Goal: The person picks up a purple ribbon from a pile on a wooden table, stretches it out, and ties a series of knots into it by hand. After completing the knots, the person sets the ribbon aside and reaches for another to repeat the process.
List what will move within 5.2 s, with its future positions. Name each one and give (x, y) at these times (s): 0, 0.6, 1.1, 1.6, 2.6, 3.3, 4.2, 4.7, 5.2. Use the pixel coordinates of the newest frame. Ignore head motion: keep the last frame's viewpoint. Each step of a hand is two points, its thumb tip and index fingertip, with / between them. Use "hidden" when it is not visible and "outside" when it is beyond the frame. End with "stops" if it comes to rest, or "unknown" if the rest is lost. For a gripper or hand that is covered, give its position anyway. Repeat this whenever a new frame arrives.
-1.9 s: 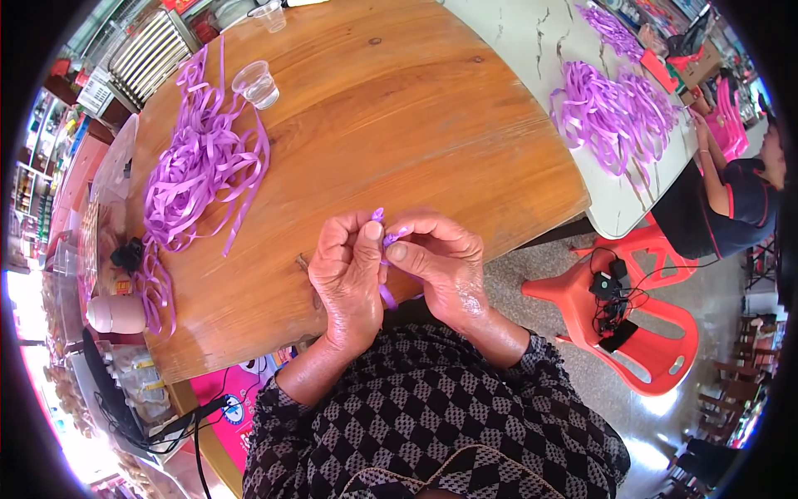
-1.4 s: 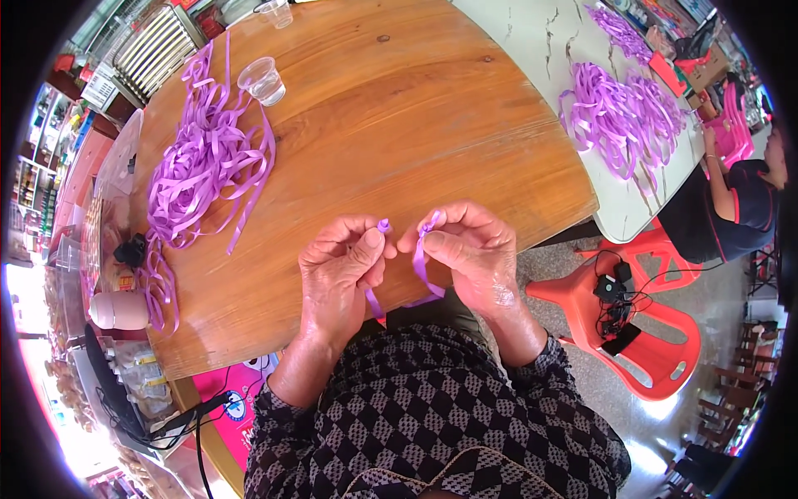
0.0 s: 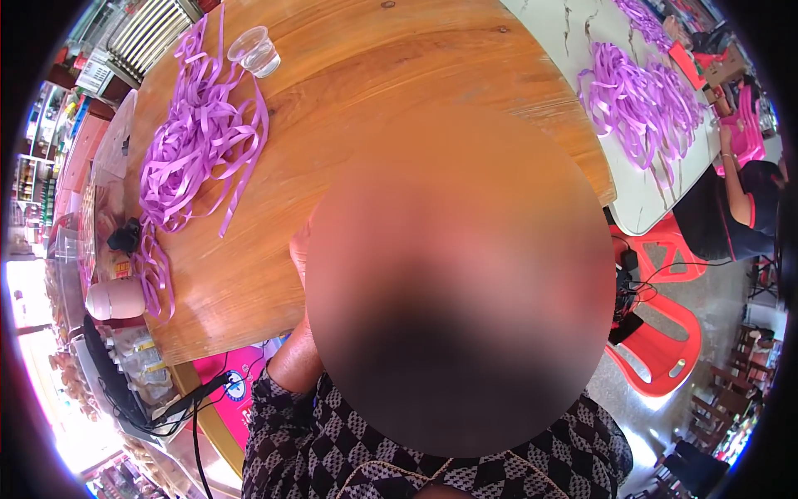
purple satin ribbon: (398, 295) (372, 292) (419, 289) (376, 296) (376, 285) (406, 272) (421, 285) (428, 282) (410, 279)
left hand: (376, 210)/(374, 206) (377, 213)/(377, 210) (397, 232)/(395, 224) (400, 229)/(405, 225) (384, 185)/(385, 203) (364, 160)/(377, 164) (414, 206)/(411, 191) (430, 214)/(428, 193) (428, 216)/(426, 202)
right hand: (404, 239)/(402, 227) (419, 234)/(419, 222) (445, 226)/(445, 216) (433, 215)/(428, 208) (431, 222)/(428, 220) (430, 207)/(428, 182) (438, 199)/(441, 174) (441, 200)/(443, 182) (457, 197)/(466, 174)

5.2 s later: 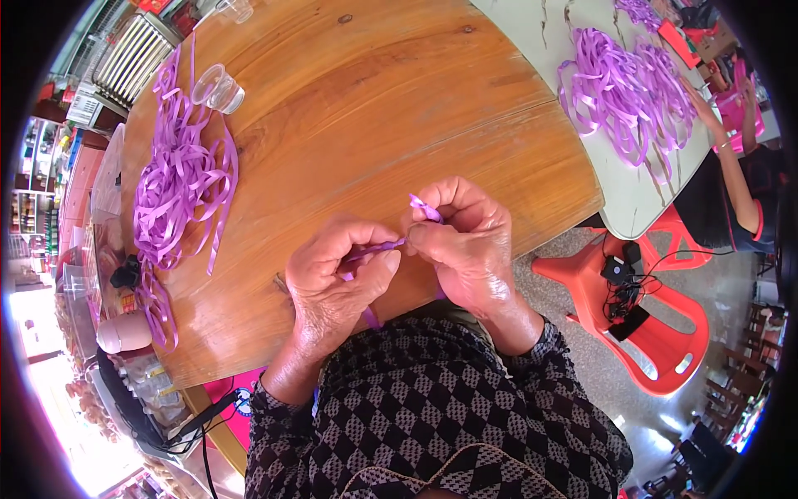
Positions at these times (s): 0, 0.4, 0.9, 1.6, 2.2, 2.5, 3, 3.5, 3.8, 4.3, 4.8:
purple satin ribbon: (372, 319) (372, 317) (390, 323) (368, 320) (368, 316) (375, 319) (383, 319) (392, 320) (396, 320) (380, 326) (395, 252)
left hand: (389, 252)/(385, 239) (394, 253)/(390, 233) (385, 248)/(378, 233) (388, 251)/(385, 238) (374, 241)/(376, 236) (380, 247)/(381, 242) (385, 249)/(385, 251) (376, 250)/(386, 228) (369, 272)/(381, 243) (387, 269)/(381, 251) (383, 267)/(384, 253)
right hand: (414, 232)/(421, 209) (412, 231)/(411, 209) (413, 225)/(406, 229) (406, 218)/(402, 220) (411, 241)/(415, 229) (402, 240)/(405, 231) (413, 242)/(415, 244) (404, 239)/(409, 246) (404, 248)/(406, 253) (410, 240)/(411, 246) (406, 255)/(404, 252)

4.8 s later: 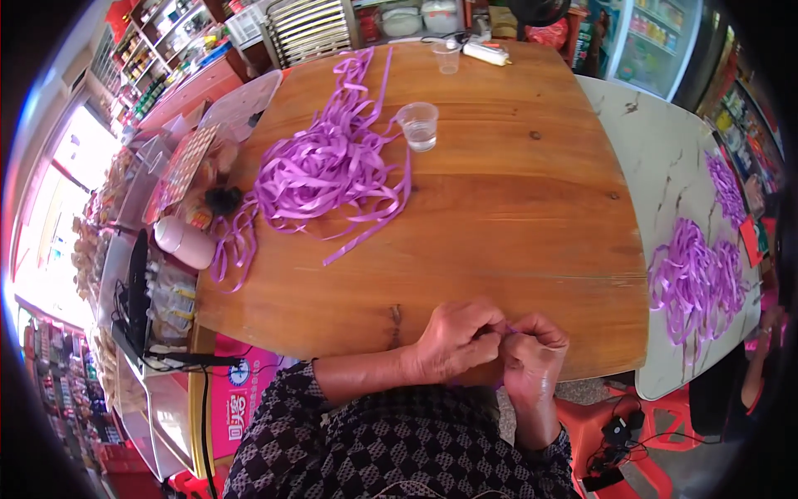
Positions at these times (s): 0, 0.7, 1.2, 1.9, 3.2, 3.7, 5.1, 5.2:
purple satin ribbon: (505, 332) (504, 332) (499, 321) (460, 326) (498, 325) (501, 332) (537, 375) (553, 373)
left hand: (491, 338)/(499, 329) (473, 343)/(495, 326) (465, 319)/(489, 305) (476, 283)/(479, 277) (484, 327)/(486, 322) (485, 332)/(491, 326) (587, 207)/(583, 219) (595, 227)/(595, 232)
right hand: (508, 337)/(511, 334) (500, 332)/(502, 339) (500, 324)/(505, 332) (487, 344)/(488, 317) (512, 340)/(514, 328) (508, 332)/(517, 324) (671, 340)/(677, 316) (665, 343)/(673, 318)

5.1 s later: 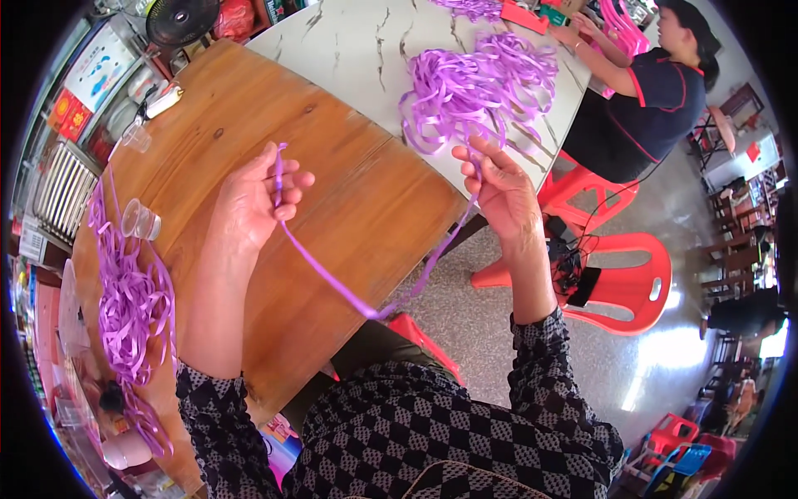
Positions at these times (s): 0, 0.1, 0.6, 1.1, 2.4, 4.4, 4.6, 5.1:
purple satin ribbon: (373, 313) (388, 298) (399, 290) (396, 289) (341, 333) (300, 367) stops
left hand: (275, 152)/(287, 162) (297, 158)/(307, 159) (331, 176)/(342, 152) (356, 201)/(365, 188) (325, 286)/(321, 276) (293, 329)/(286, 326) (284, 334)/(284, 325) (284, 354)/(280, 330)
right hand: (485, 162)/(474, 138) (484, 170)/(474, 142) (493, 166)/(482, 149) (424, 185)/(411, 160) (342, 267)/(333, 258) (306, 314)/(302, 314) (302, 309)/(298, 313) (302, 320)/(296, 318)

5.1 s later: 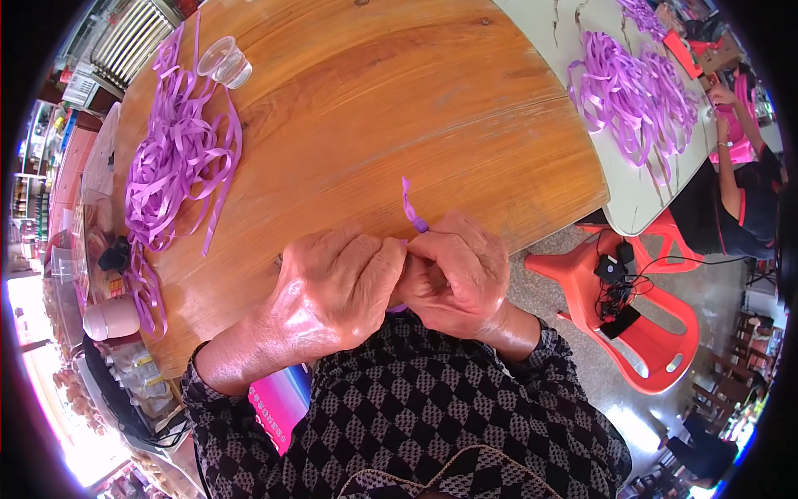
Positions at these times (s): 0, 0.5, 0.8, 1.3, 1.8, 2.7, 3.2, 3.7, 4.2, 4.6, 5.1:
purple satin ribbon: (398, 307) (403, 225) (394, 223) (409, 233) (360, 312) (353, 315) (359, 316) (396, 310) (403, 239) (403, 241) (453, 306)
left hand: (372, 279)/(389, 251) (375, 276)/(384, 254) (382, 265)/(382, 250) (379, 271)/(375, 264) (383, 286)/(374, 282) (374, 270)/(367, 283) (383, 272)/(367, 288) (382, 262)/(379, 246) (368, 288)/(381, 254) (367, 296)/(381, 260) (443, 240)/(444, 221)
right hand: (415, 247)/(420, 245) (407, 254)/(412, 253) (406, 252)/(407, 250) (404, 254)/(408, 250) (403, 265)/(398, 258) (401, 261)/(402, 254) (410, 270)/(406, 268) (411, 258)/(411, 262) (407, 256)/(410, 262) (405, 259)/(407, 265) (462, 221)/(460, 232)

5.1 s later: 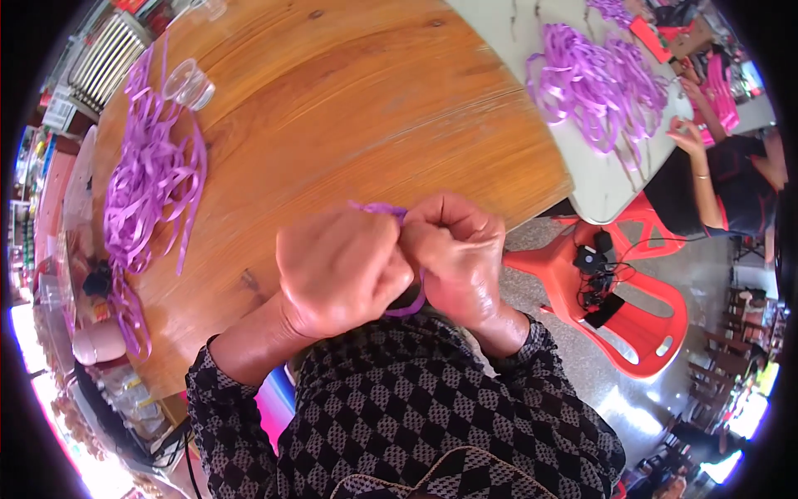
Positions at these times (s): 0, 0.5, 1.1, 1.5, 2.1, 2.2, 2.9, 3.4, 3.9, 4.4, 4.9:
purple satin ribbon: (409, 309) (642, 112) hidden hidden hidden hidden hidden hidden hidden hidden hidden
purple satin ribbon: hidden hidden hidden hidden hidden (129, 140) (126, 125) (82, 136) (134, 120) (311, 156) (264, 225)
left hand: (393, 244)/(391, 225) (391, 220)/(362, 152) (177, 253)/(166, 232) (109, 168)/(107, 159) (136, 149)/(128, 144) (125, 152)/(122, 151) (117, 107)/(117, 111) (75, 94)/(77, 79) (75, 138)/(80, 128) (117, 171)/(99, 145) (252, 244)/(237, 226)
right hand: (413, 224)/(411, 235) (691, 87)/(690, 91) (686, 92)/(685, 94) (685, 88)/(684, 89) (691, 97)/(689, 96) (686, 95)/(684, 95) (685, 96)/(682, 93) (454, 12)/(442, 1) (138, 85)/(152, 93) (379, 117)/(386, 122) (404, 195)/(403, 196)

